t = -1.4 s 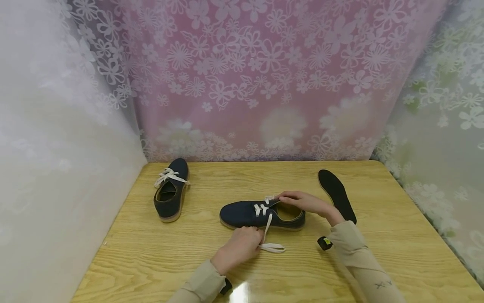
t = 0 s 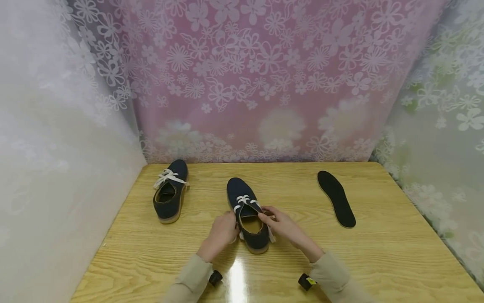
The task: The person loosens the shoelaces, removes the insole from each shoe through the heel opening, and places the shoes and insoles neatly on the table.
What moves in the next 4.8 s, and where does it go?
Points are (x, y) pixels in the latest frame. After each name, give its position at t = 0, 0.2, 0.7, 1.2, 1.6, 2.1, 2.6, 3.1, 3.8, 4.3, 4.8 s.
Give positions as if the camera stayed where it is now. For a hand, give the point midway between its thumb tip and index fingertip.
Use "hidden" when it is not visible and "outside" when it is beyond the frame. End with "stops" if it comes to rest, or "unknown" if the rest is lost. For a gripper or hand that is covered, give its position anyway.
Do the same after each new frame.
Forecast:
navy canvas shoe with white laces: (247, 214) (242, 212) (241, 212) (233, 208) (222, 203) (210, 193) (207, 187) stops
navy canvas shoe with white laces: (171, 191) (171, 191) (171, 191) (171, 191) (171, 191) (171, 191) (171, 191) (171, 191) (172, 192) (173, 198) (175, 204)
white shoelace: (169, 177) (169, 177) (169, 177) (169, 177) (169, 177) (169, 177) (169, 177) (169, 177) (169, 177) (167, 184) (166, 193)
left hand: (240, 222) (233, 217) (233, 212) (228, 207) (216, 202) (201, 190) (197, 185) (197, 186) (168, 188) (170, 195) (176, 204)
right hand: (264, 211) (260, 215) (257, 216) (246, 211) (234, 205) (221, 194) (218, 189) (223, 193) (224, 196) (219, 200) (189, 217)

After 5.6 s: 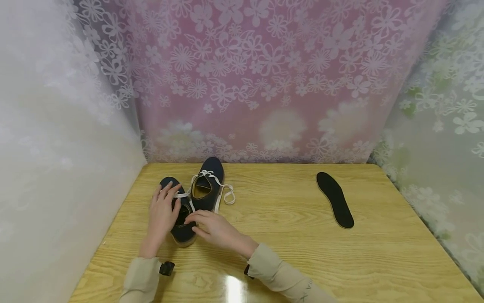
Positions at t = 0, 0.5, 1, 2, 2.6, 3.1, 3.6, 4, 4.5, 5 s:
navy canvas shoe with white laces: (178, 211) (175, 224) (185, 232) (211, 231) (224, 230) (242, 227) (249, 226) (255, 224) (262, 217) (261, 212)
white shoelace: (179, 195) (179, 210) (179, 225) (201, 230) (217, 229) (236, 227) (244, 226) (249, 224) (256, 216) (255, 211)
left hand: (187, 194) (188, 205) (192, 208) (207, 217) (217, 222) (233, 225) (242, 225) (248, 222) (254, 213) (252, 202)
right hand: (194, 226) (203, 226) (218, 227) (241, 220) (255, 214) (270, 210) (263, 210) (268, 214) (276, 209) (276, 203)

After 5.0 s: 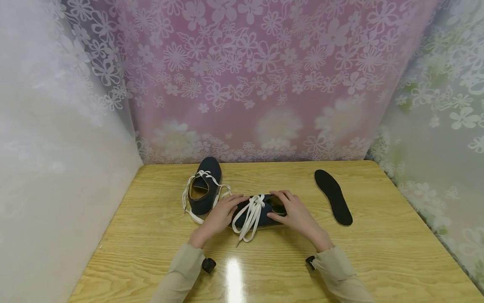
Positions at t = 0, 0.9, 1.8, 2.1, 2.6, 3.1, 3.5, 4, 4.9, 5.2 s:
white shoelace: (253, 210) (252, 207) (254, 206) (253, 207) (253, 207) (252, 208) (253, 206) (256, 200) stops
right hand: (274, 202) (273, 199) (273, 199) (268, 199) (258, 205) (260, 204) (264, 193) (277, 183) (273, 196) (272, 196)

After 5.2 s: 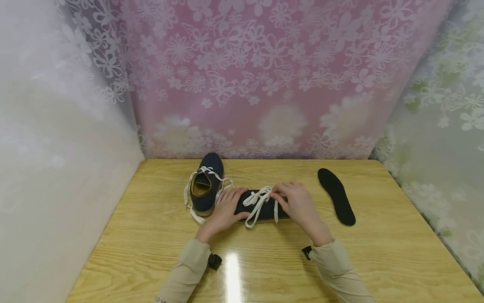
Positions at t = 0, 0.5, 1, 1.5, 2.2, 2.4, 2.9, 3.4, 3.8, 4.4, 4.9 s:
right hand: (275, 196) (289, 181) (273, 198) (272, 199) (286, 192) (280, 191) (266, 198) (265, 197) (280, 185) (262, 197) (270, 193)

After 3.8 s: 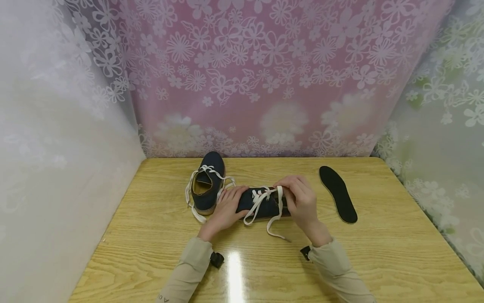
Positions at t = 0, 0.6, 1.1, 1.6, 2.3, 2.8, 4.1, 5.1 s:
white shoelace: (265, 196) (258, 201) (262, 199) (261, 199) (264, 197) (270, 186) (261, 195) (261, 194)
right hand: (281, 183) (264, 196) (271, 191) (277, 182) (275, 187) (295, 156) (273, 190) (271, 192)

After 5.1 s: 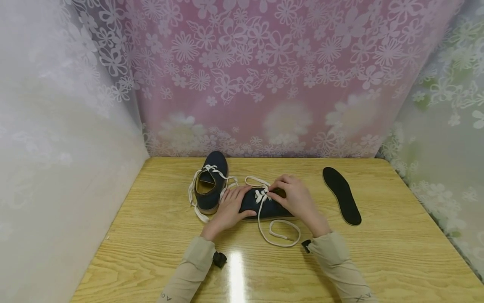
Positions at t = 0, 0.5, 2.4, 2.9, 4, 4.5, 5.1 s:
right hand: (274, 193) (282, 183) (295, 176) (278, 192) (278, 190) (302, 173) (282, 186)

